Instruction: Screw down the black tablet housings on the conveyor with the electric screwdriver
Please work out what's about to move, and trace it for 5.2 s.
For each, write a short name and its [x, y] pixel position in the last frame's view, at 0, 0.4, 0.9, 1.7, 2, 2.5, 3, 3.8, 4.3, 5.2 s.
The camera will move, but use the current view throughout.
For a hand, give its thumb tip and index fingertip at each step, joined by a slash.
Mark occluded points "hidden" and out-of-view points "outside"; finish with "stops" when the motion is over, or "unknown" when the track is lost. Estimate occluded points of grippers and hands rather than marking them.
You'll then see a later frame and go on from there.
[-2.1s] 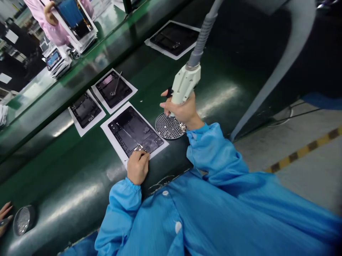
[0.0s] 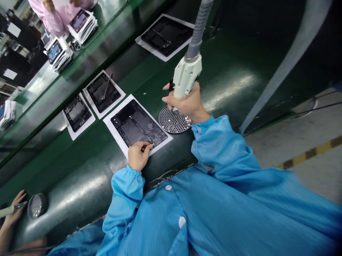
white electric screwdriver: [185, 78] [188, 77] [161, 96] [147, 122] [159, 103] [165, 102] [198, 73] [181, 77] [175, 84] [179, 80]
black tablet housing on white sheet: [137, 126] [137, 126] [133, 120] [130, 128] stops
black tablet housing on white sheet: [104, 92] [104, 92] [104, 92] [104, 92] [104, 92] [104, 92] [104, 92] [81, 111] [78, 111] [83, 157]
left hand: [151, 145]/[151, 146] [152, 145]/[151, 146] [147, 140]/[148, 137] [149, 141]/[150, 139] [150, 144]/[151, 140] [162, 133]/[158, 129] [173, 122]/[176, 121] [91, 132]/[90, 129] [86, 127]/[86, 124] [90, 180]/[92, 177]
right hand: [158, 98]/[164, 91] [161, 99]/[165, 91] [138, 117]/[142, 109] [132, 136]/[133, 130] [138, 122]/[139, 112] [143, 123]/[142, 111] [164, 97]/[171, 91] [161, 97]/[163, 91] [159, 99]/[160, 93] [161, 100]/[161, 95]

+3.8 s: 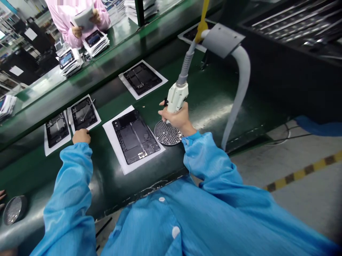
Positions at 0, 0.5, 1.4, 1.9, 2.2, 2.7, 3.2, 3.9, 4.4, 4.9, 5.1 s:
white electric screwdriver: [176, 98] [171, 103] [174, 100] [163, 110] [161, 112] [145, 122] [145, 129] [178, 98] [170, 108] [180, 105] [177, 105]
black tablet housing on white sheet: [84, 114] [80, 114] [77, 159] [76, 177] stops
left hand: [89, 135]/[88, 132] [86, 130]/[85, 127] [80, 184]/[83, 181] [134, 167]/[135, 164] [144, 158]/[147, 154] [144, 149]/[146, 146] [143, 149]/[142, 148] [95, 155]/[89, 153] [73, 165]/[68, 168] [141, 159]/[139, 149] [143, 162]/[142, 153]
right hand: [158, 112]/[161, 107] [156, 113]/[157, 108] [158, 114]/[159, 110] [142, 128]/[145, 121] [138, 130]/[144, 122] [131, 136]/[132, 129] [131, 140]/[130, 134] [154, 112]/[157, 106] [149, 124]/[152, 117] [157, 118]/[160, 112] [156, 119]/[159, 112]

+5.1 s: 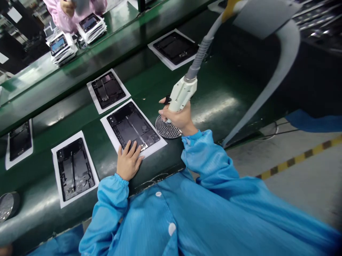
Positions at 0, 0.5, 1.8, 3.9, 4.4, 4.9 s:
white electric screwdriver: [181, 95] [177, 96] [147, 134] hidden [145, 112] [159, 109]
black tablet housing on white sheet: [133, 128] [133, 128] [128, 134] [38, 124] stops
black tablet housing on white sheet: [108, 90] [108, 90] [108, 90] [79, 106] [82, 99] [128, 123]
left hand: [142, 156]/[142, 146] [112, 149]/[110, 141] [128, 143]/[124, 137] [84, 127]/[85, 121] [89, 112]/[93, 110] [136, 146]/[140, 143]
right hand: [157, 110]/[161, 103] [157, 111]/[159, 106] [129, 152]/[132, 144] unknown

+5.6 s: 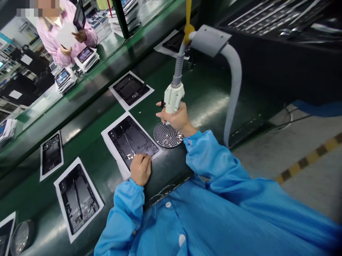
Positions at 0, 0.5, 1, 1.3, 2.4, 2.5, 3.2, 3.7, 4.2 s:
white electric screwdriver: [173, 99] [171, 100] [165, 104] [166, 102] [157, 117] [153, 119] [140, 130] [140, 136] [141, 132]
black tablet housing on white sheet: [132, 142] [132, 142] [132, 142] [132, 142] [132, 142] [132, 142] [127, 135] [130, 136] [130, 136]
left hand: [150, 158]/[152, 156] [150, 159]/[152, 156] [151, 159]/[152, 156] [134, 157]/[133, 154] [152, 166]/[148, 158] [153, 166]/[149, 157] [141, 158]/[145, 151] stops
right hand: [157, 113]/[159, 107] [155, 115]/[159, 111] [151, 118]/[154, 113] [157, 116]/[152, 112] [149, 136]/[142, 127] [145, 142]/[140, 129] [127, 147]/[129, 140] [128, 149]/[127, 143] [128, 148]/[128, 140]

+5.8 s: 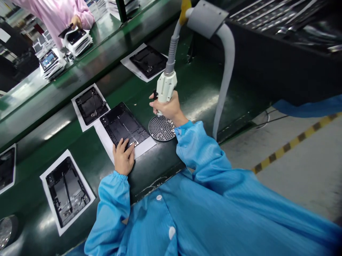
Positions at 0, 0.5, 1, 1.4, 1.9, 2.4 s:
white electric screwdriver: [166, 87] [165, 88] [154, 100] [145, 110] [133, 123] [133, 131]

